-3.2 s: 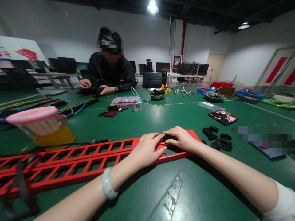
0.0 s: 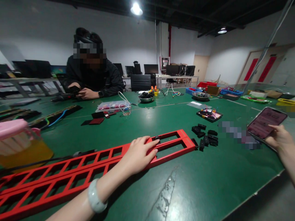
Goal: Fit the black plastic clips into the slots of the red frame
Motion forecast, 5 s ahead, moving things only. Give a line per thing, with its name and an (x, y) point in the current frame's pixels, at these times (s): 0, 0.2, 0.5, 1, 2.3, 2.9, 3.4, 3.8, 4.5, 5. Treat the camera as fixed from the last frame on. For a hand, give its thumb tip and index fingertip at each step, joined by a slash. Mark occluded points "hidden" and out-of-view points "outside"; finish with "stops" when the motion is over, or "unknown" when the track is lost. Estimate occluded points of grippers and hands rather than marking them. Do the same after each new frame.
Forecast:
smartphone: hidden (265, 124) (264, 125) (264, 126) hidden hidden (256, 132) (253, 133) stops

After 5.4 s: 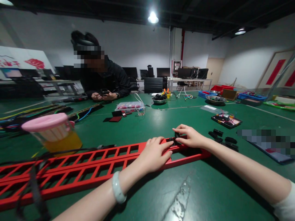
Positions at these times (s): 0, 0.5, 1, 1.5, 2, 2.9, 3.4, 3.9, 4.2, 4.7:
black plastic clip: (177, 136) (175, 140) stops
right hand: (177, 140)/(171, 130) (176, 144)/(171, 135) (177, 145)/(171, 136) (176, 145)/(170, 136) (176, 145)/(170, 137) (177, 145)/(171, 137) (176, 147)/(170, 139) (177, 147)/(170, 139) (189, 141)/(181, 137) (214, 134)/(211, 134)

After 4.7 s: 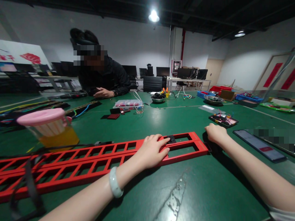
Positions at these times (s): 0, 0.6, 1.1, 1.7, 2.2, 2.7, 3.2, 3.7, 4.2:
black plastic clip: hidden hidden hidden (188, 126) (177, 135) (177, 137) stops
right hand: (211, 133)/(208, 133) (202, 133)/(196, 131) (200, 133)/(198, 136) (188, 131)/(186, 123) (180, 140)/(174, 128) (179, 141)/(173, 131) (178, 141)/(173, 133) stops

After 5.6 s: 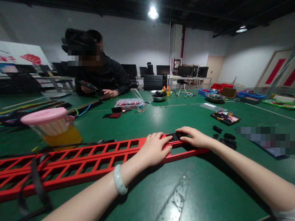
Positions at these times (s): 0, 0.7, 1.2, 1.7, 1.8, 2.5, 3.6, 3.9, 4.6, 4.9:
black plastic clip: hidden hidden hidden hidden hidden hidden (188, 126) (186, 130) (184, 134) (183, 135)
right hand: (181, 139)/(175, 132) (180, 140)/(175, 134) (180, 140)/(174, 133) (193, 128)/(188, 122) (204, 124)/(200, 120) (211, 126)/(209, 124) (186, 133)/(186, 123) (185, 137)/(184, 128) (183, 139)/(181, 131) (181, 141)/(178, 132)

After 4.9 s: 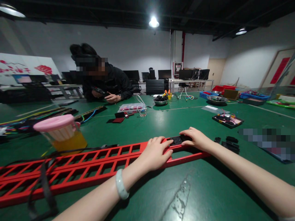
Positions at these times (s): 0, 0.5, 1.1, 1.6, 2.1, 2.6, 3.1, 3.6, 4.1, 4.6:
black plastic clip: hidden hidden hidden hidden hidden hidden hidden (219, 149) (215, 145) (210, 143)
right hand: (182, 144)/(179, 135) (183, 144)/(178, 135) (183, 142)/(178, 136) (184, 142)/(179, 135) (185, 144)/(179, 136) (186, 144)/(179, 137) (193, 133)/(189, 129) (216, 137)/(215, 134) (219, 157)/(210, 144) (214, 148)/(207, 142)

